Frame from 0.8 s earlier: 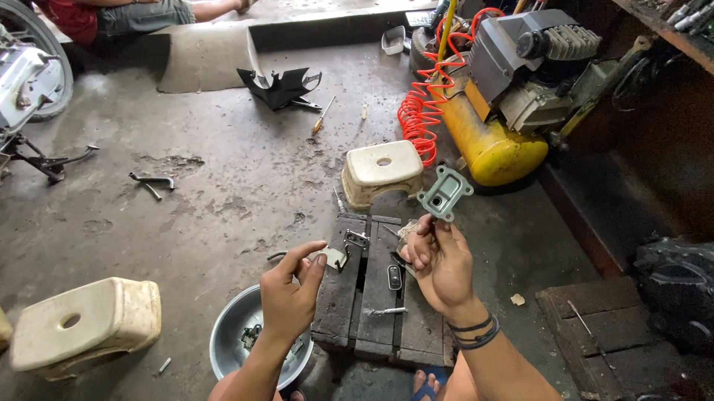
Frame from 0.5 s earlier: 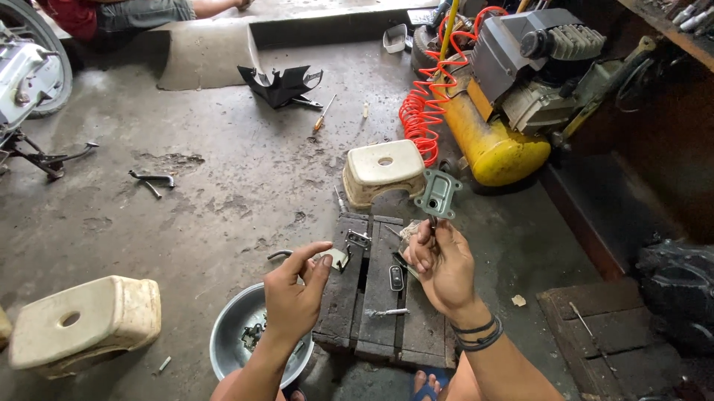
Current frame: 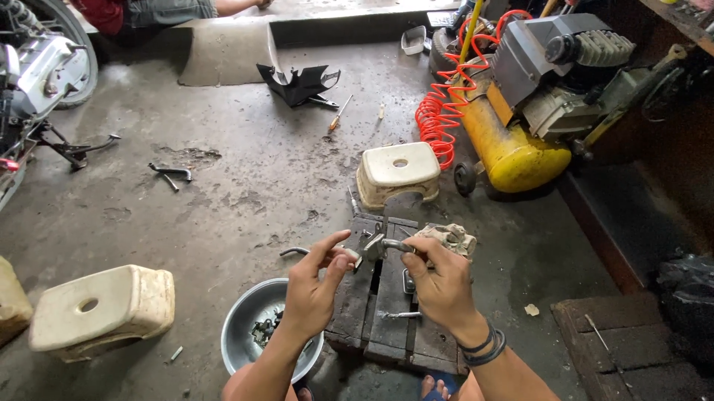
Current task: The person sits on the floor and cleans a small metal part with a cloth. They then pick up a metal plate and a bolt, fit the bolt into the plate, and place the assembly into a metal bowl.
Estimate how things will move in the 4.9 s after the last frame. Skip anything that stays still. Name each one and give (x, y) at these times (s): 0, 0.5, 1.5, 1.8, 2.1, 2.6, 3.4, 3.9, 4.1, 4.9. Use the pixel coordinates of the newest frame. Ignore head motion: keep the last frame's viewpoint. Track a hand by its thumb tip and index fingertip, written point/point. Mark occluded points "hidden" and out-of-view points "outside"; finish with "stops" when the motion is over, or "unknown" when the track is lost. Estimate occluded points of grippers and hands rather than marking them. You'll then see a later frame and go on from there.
small metal cover plate with bent pipe: (377, 247) (361, 254) (361, 253) (361, 255) (361, 259) (364, 265) (357, 265) (364, 280) (359, 288) (360, 281)
left hand: (342, 257)/(348, 233) (362, 268)/(361, 248) (360, 267)/(359, 248) (358, 264)/(357, 260) (348, 262)/(351, 277) (373, 286)/(353, 237) (365, 277)/(354, 235) (354, 263)/(358, 266) (351, 260)/(337, 289) (351, 259)/(334, 292)
right hand: (409, 256)/(404, 248) (380, 278)/(383, 258) (385, 268)/(382, 253) (381, 274)/(381, 269) (389, 268)/(396, 282) (399, 257)/(398, 286) (379, 280)/(375, 259) (374, 284)/(370, 268) (374, 290)/(370, 274) (381, 280)/(373, 266)

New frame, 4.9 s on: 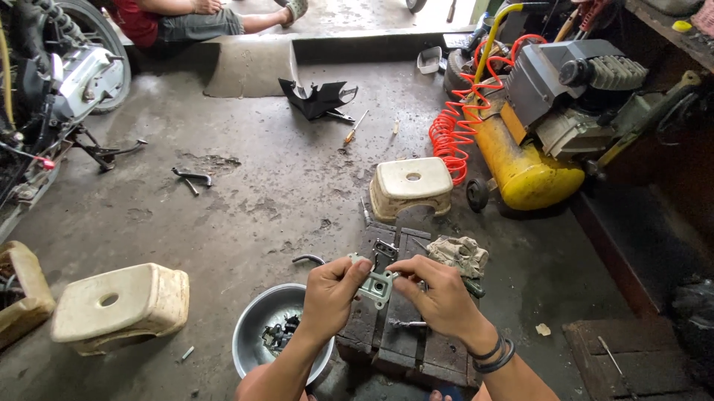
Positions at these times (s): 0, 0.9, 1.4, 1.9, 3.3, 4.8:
small metal cover plate with bent pipe: (375, 285) (370, 311) (372, 325) (379, 327) (375, 300) (375, 300)
left hand: (368, 263)/(350, 294) (362, 291)/(343, 322) (364, 329)/(352, 334) (371, 303)/(361, 334) (326, 310)/(328, 295) (300, 331)/(304, 317)
right hand: (396, 283)/(388, 271) (385, 308)/(386, 317) (414, 316)/(404, 307) (398, 323)/(383, 316) (424, 286)/(422, 266) (376, 305)/(371, 283)

